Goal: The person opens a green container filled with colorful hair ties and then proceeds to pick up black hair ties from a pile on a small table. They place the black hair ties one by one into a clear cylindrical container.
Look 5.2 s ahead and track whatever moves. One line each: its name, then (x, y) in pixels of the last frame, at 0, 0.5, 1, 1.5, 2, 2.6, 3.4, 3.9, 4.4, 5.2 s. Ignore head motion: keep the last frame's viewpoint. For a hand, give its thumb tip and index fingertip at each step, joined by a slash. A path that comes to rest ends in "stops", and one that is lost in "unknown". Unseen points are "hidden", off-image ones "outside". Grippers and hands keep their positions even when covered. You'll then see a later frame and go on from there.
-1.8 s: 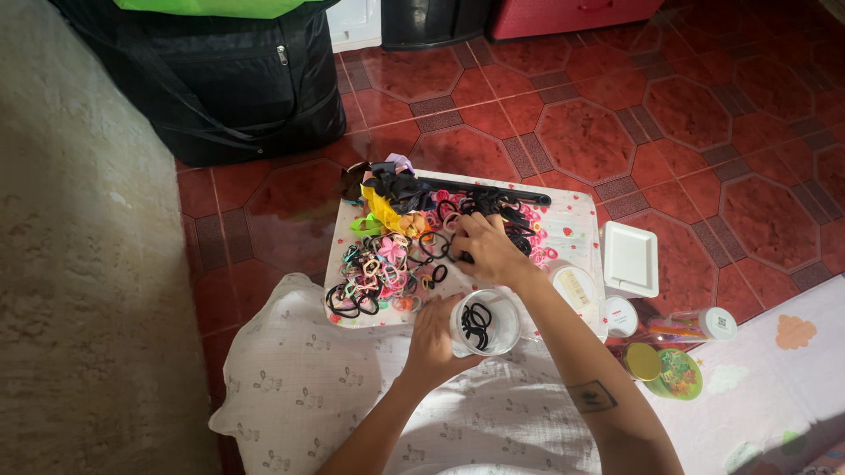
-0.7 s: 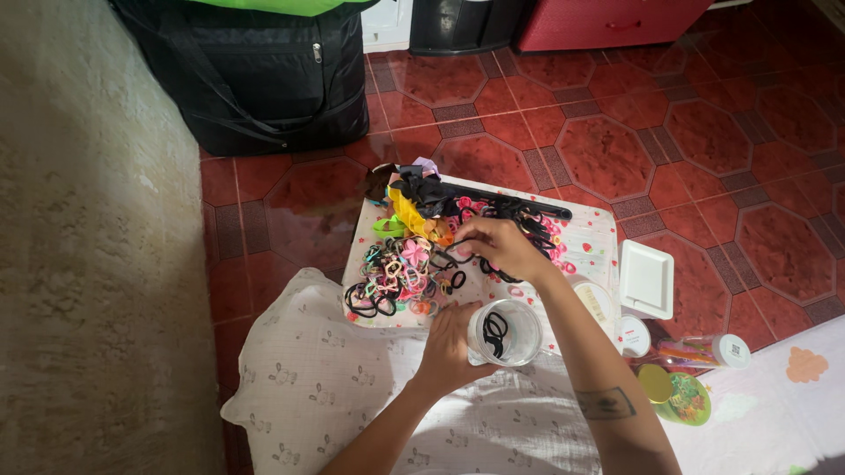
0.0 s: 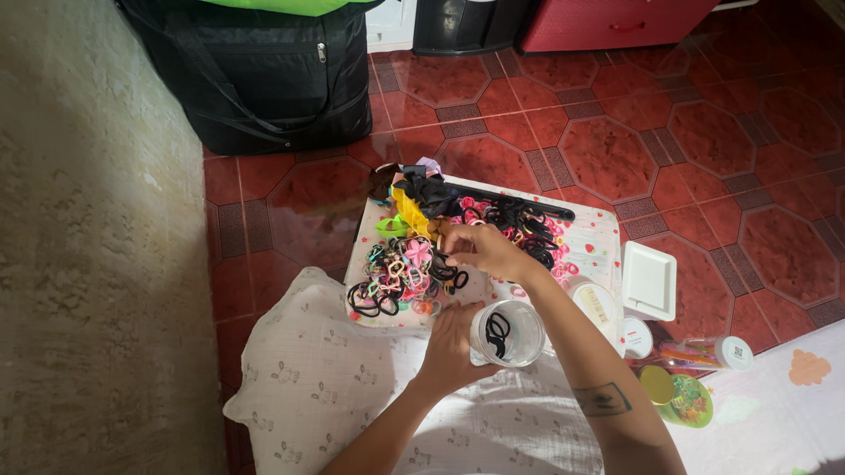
small black hair tie: (461, 280) (461, 280) (461, 280) (461, 280) (461, 279) (528, 289) hidden hidden hidden hidden
small black hair tie: hidden hidden hidden hidden hidden hidden (541, 271) (554, 287) (527, 339) hidden
right hand: (449, 261)/(448, 254) (467, 253)/(458, 246) (454, 256)/(445, 248) (485, 263)/(485, 257) (470, 279)/(465, 271) (539, 299)/(541, 289) (538, 285)/(544, 270) (558, 297)/(565, 291) (534, 351)/(545, 333) (530, 341)/(532, 326)

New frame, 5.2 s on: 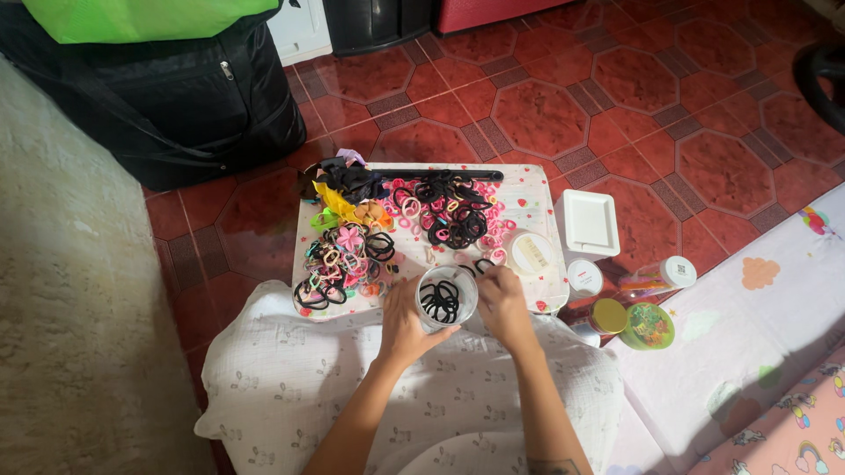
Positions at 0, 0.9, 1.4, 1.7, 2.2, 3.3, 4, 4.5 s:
right hand: (480, 297)/(478, 283) (462, 302)/(465, 290) (480, 280)/(475, 266) (493, 285)/(495, 273) (495, 220)/(489, 208) (466, 303)/(459, 284) (402, 195)/(396, 190) (463, 220)/(463, 210)

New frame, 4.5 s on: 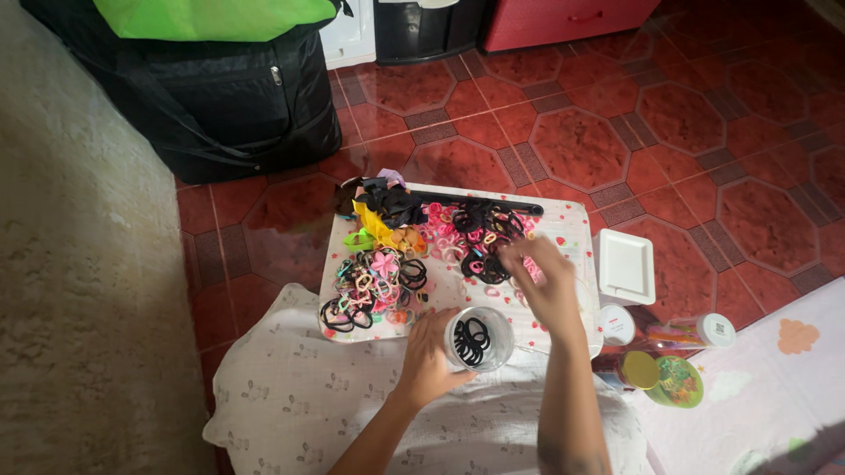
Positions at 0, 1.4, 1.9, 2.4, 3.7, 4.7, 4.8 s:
right hand: (506, 262)/(507, 252) (533, 251)/(534, 246) (527, 301)/(528, 275) (537, 276)/(539, 261) (506, 308)/(508, 294) (505, 349)/(506, 333) (498, 356)/(496, 331)

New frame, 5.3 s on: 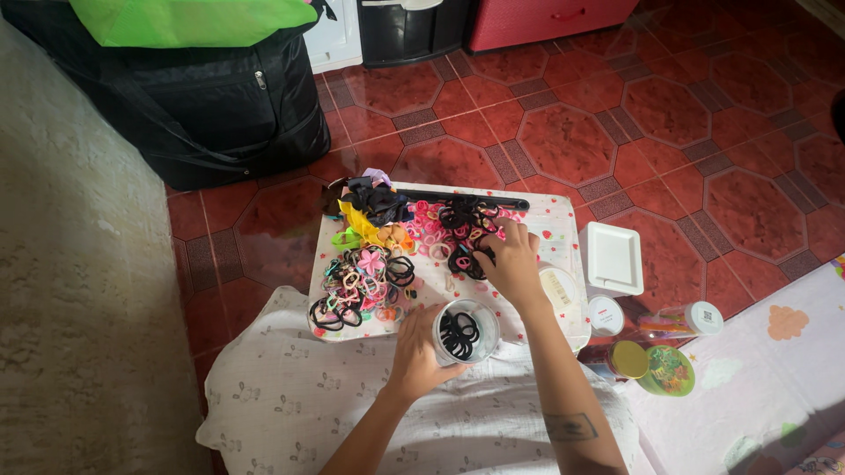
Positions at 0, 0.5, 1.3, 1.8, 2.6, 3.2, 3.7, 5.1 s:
right hand: (477, 256)/(482, 246) (492, 286)/(497, 278) (497, 267)/(502, 261) (493, 266)/(502, 260) (477, 348)/(480, 319) (492, 264)/(498, 259) (507, 293)/(512, 287) (488, 268)/(495, 262)

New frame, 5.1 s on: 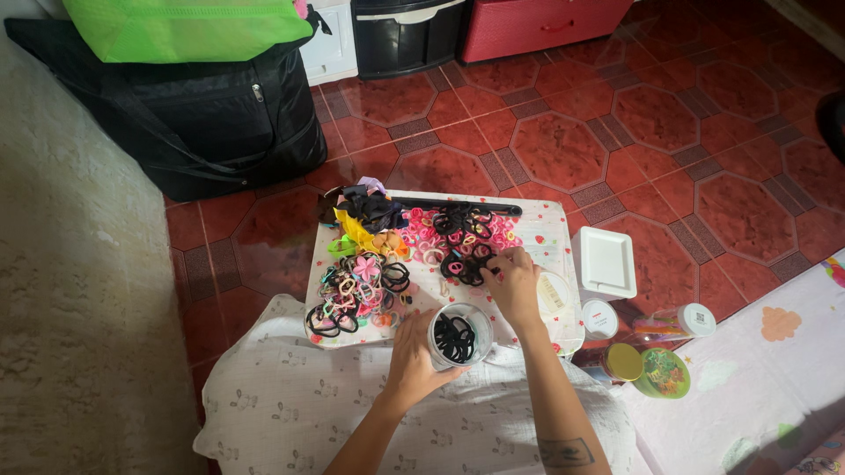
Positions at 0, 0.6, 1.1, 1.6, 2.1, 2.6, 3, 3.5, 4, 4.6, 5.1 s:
small black hair tie: (491, 269) (471, 312) hidden hidden hidden hidden hidden hidden hidden hidden hidden
small black hair tie: hidden hidden hidden (485, 276) (497, 305) hidden hidden hidden hidden hidden hidden
small black hair tie: hidden hidden hidden hidden hidden hidden (487, 274) (505, 296) hidden hidden hidden
small black hair tie: hidden hidden hidden hidden hidden hidden hidden hidden hidden (475, 277) (490, 296)
right hand: (483, 273)/(489, 267) (480, 328)/(484, 315) (496, 279)/(501, 274) (485, 278)/(489, 271) (494, 327)/(498, 317) (500, 311)/(497, 300) (484, 286)/(491, 277) (499, 318)/(504, 309) (491, 334)/(490, 320) (470, 281)/(482, 276) (492, 318)/(497, 309)

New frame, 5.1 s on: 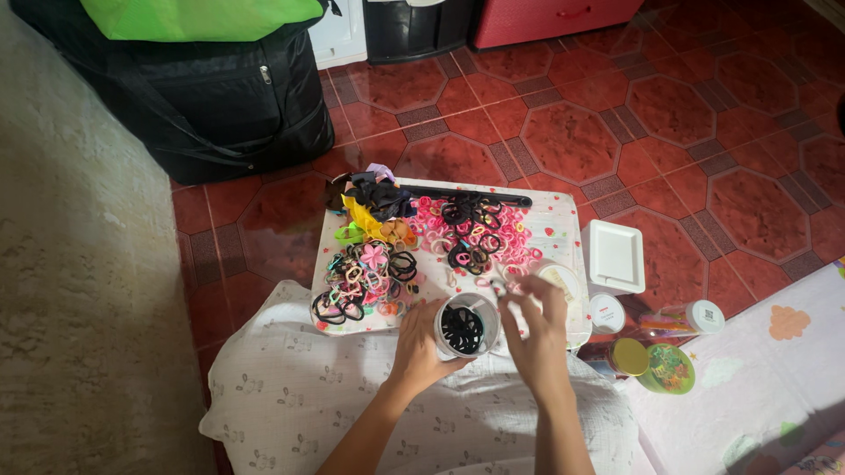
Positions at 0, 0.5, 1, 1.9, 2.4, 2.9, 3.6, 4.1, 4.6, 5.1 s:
right hand: (501, 310)/(506, 301) (491, 319)/(492, 308) (462, 203)/(462, 184) (470, 234)/(469, 215) (454, 210)/(445, 199) (436, 237)/(428, 223) (417, 236)/(414, 223) (445, 244)/(436, 233) (424, 263)/(419, 244) (453, 253)/(450, 237)

